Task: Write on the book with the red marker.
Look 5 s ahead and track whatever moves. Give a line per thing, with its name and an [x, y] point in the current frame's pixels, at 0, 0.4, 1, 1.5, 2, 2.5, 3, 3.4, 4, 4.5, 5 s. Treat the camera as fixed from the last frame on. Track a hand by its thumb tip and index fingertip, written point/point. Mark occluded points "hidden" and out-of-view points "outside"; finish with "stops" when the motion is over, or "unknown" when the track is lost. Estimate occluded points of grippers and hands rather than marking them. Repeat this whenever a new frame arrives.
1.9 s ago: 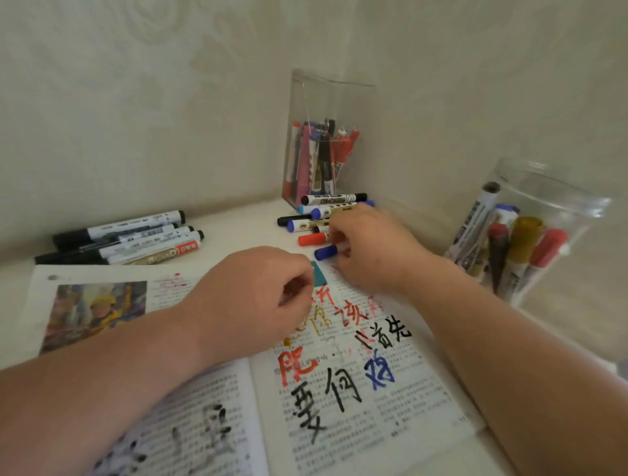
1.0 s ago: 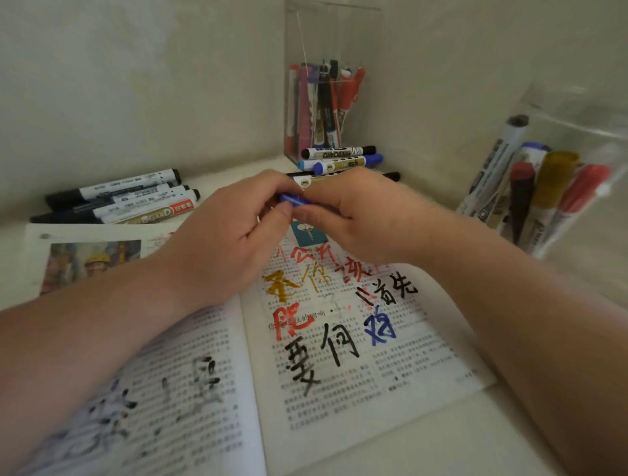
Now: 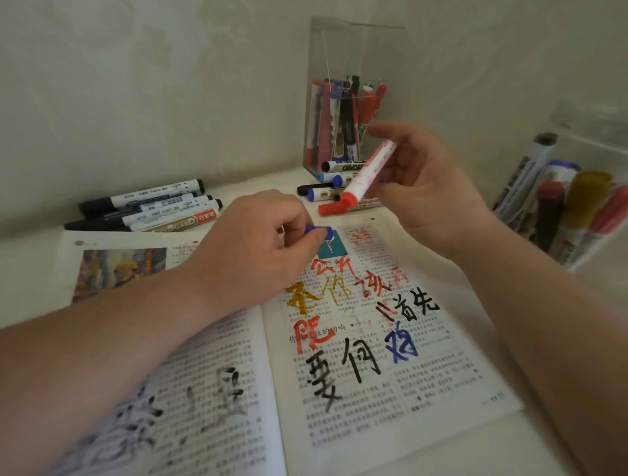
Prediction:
white marker with red print and red end: [369, 174] [396, 154] [488, 219] [508, 276] [506, 282] [503, 290] [505, 280] [504, 282] [511, 279] [517, 273] [510, 265]
blue marker cap: [319, 232] [326, 248] [338, 268] [353, 288] [347, 291] [346, 287] [349, 291] [353, 284] [336, 283] [349, 285] [346, 276]
left hand: [324, 228]/[294, 246] [332, 255]/[327, 237] [345, 268]/[355, 259] [359, 289]/[360, 273] [347, 279]/[360, 275] [347, 290]/[353, 275] [354, 278]/[365, 262] [351, 280]/[353, 270] [337, 286]/[351, 277] [345, 282]/[331, 281] [346, 285]/[352, 261]
right hand: [374, 193]/[365, 138] [361, 166]/[349, 196] [421, 255]/[427, 261] [430, 301]/[432, 298] [438, 313]/[445, 314] [436, 324]/[445, 323] [442, 317]/[447, 315] [438, 313]/[446, 314] [440, 308]/[452, 308] [451, 307]/[460, 309] [442, 296]/[456, 301]

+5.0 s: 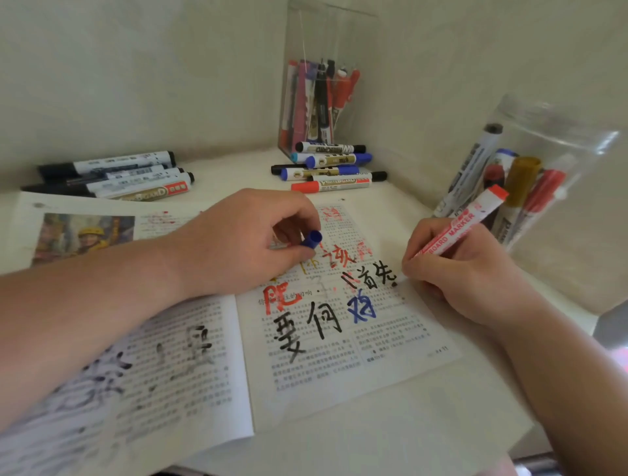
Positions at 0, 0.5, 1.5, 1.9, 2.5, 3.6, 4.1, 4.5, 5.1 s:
white marker with red print and red end: [453, 232] [352, 122] [319, 183] [319, 163] [291, 92] [164, 163] stops
blue marker cap: [311, 238] [304, 235] [300, 247] [275, 196] [237, 121] [121, 164] stops
red marker with gold and red label: [333, 184] [333, 184] [333, 184] [333, 184] [333, 184] [324, 184] [326, 185] [292, 188] [313, 176]
red marker cap: [305, 186] [305, 186] [305, 186] [305, 186] [305, 186] [303, 186] [305, 186] [260, 191] hidden
left hand: [314, 254]/[319, 232] [312, 250]/[310, 212] [318, 241]/[300, 241] [307, 213]/[305, 217] [286, 183]/[279, 197] [255, 175]/[248, 185] [264, 181]/[259, 190] [280, 172]/[278, 151] [293, 193]/[305, 188]
right hand: [399, 266]/[411, 270] [318, 148]/[325, 154] [284, 208]/[296, 218] [337, 135]/[347, 125] [320, 58]/[328, 48] [345, 182]/[324, 187] [325, 184]/[319, 180] [284, 191]/[285, 191] [318, 163]/[322, 162]

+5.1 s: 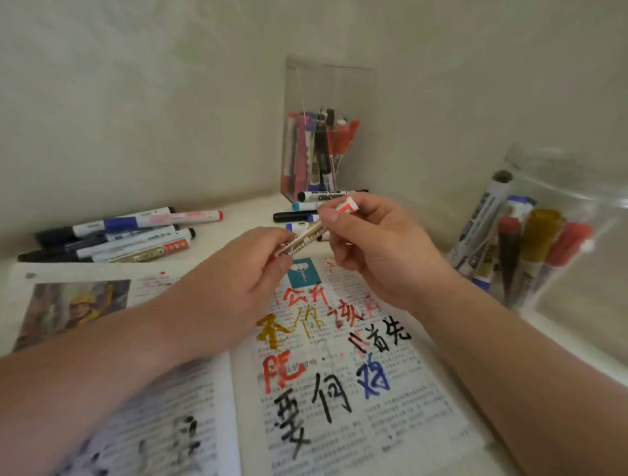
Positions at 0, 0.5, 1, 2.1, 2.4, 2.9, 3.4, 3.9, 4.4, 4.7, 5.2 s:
red marker with gold and red label: [314, 231] [317, 232] [319, 231] [475, 325] [466, 326] [469, 329] [473, 330] [478, 323] [480, 339] [487, 322] [481, 320]
left hand: [293, 252]/[306, 245] [296, 251]/[310, 240] [302, 247]/[313, 243] [313, 289]/[316, 274] [309, 303]/[308, 292] [311, 300]/[312, 288] stops
right hand: [319, 219]/[323, 219] [305, 222]/[303, 231] [302, 225]/[302, 231] [419, 333]/[425, 334] [409, 330]/[420, 331] [404, 328]/[420, 330] [416, 339]/[425, 335] [418, 325]/[432, 329] [428, 354]/[435, 352] [436, 333]/[450, 335] [424, 326]/[434, 328]

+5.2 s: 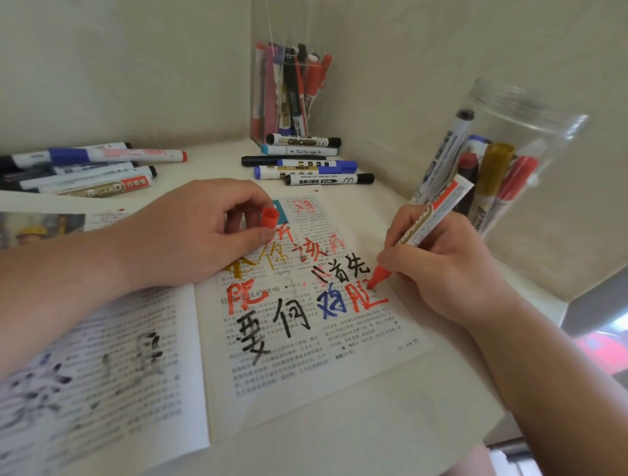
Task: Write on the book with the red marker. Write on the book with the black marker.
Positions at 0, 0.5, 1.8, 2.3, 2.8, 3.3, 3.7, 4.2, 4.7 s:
red marker with gold and red label: [423, 229] [421, 230] [311, 112] [291, 167] [287, 170] [274, 144] outside [489, 182] hidden
red marker cap: [269, 217] [269, 217] [269, 217] [270, 219] [268, 220] [326, 150] [405, 57] hidden hidden
left hand: [276, 234]/[276, 221] [276, 233]/[276, 221] [279, 229]/[276, 221] [279, 228]/[270, 225] [280, 227]/[265, 228] [272, 195]/[269, 203] [298, 217]/[311, 198] [290, 231]/[305, 214] [262, 197]/[267, 203]
right hand: [380, 254]/[390, 257] [385, 258]/[399, 261] [277, 154]/[292, 158] [249, 189]/[262, 192] [255, 172]/[269, 183] [258, 150]/[264, 71] outside [523, 77]/[530, 99] [330, 130]/[317, 133]

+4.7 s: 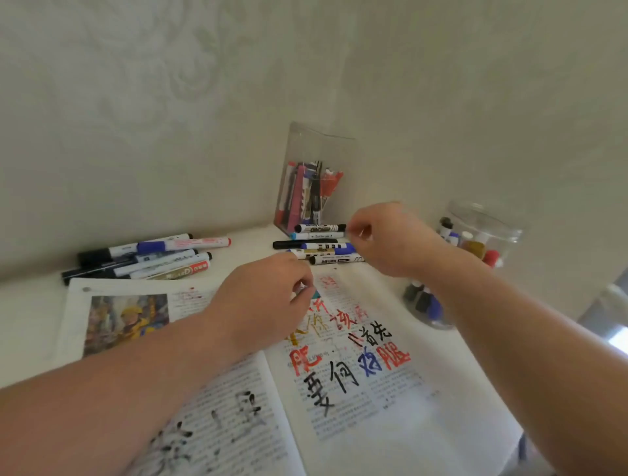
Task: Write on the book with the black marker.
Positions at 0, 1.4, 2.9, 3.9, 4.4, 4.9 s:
white marker with black ends: [339, 259] [339, 250] [397, 353] [393, 355] [399, 353] [404, 346]
black marker cap: hidden hidden [307, 295] [317, 314] stops
left hand: [314, 281]/[315, 285] [317, 268]/[323, 261] [325, 307]/[320, 281] [327, 329]/[337, 296] [330, 332]/[323, 313] [329, 332]/[325, 314]
right hand: [356, 231]/[345, 231] [321, 255]/[319, 253] [362, 396]/[356, 387] [360, 406]/[360, 405] [365, 404]/[363, 399] [369, 398]/[376, 400]

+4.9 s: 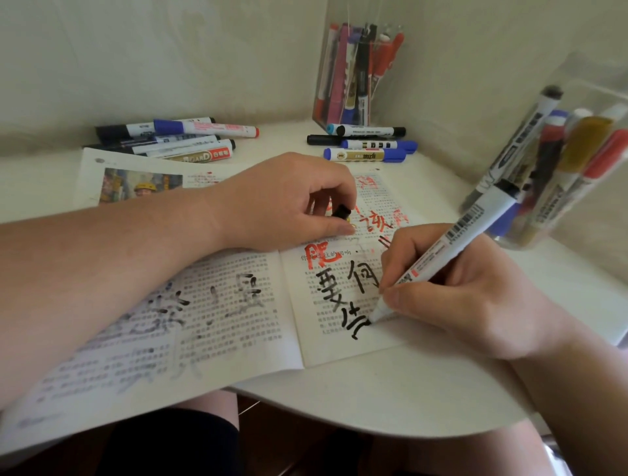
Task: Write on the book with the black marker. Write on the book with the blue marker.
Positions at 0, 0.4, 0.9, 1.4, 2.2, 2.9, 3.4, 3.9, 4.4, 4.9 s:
white marker with black ends: [446, 248] [438, 263] [461, 104] [376, 110] [354, 135] [385, 85] outside [535, 118] stops
black marker cap: [342, 211] [341, 213] [341, 205] [335, 192] [364, 184] [394, 175] [619, 23] hidden hidden hidden
left hand: [354, 228]/[352, 209] [349, 227]/[354, 206] [349, 222]/[362, 154] [351, 209]/[345, 163] [354, 197]/[333, 198] [395, 172]/[382, 187] [381, 207]/[383, 199] [377, 206]/[379, 199] [344, 175]/[346, 188] [343, 181]/[343, 185]
right hand: [386, 298]/[394, 299] [383, 311]/[387, 309] [397, 177]/[398, 171] [338, 145]/[343, 155] [332, 146]/[345, 160] [375, 98]/[395, 17] outside [617, 0]/[600, 34] [389, 133]/[373, 128] [375, 161]/[358, 155]

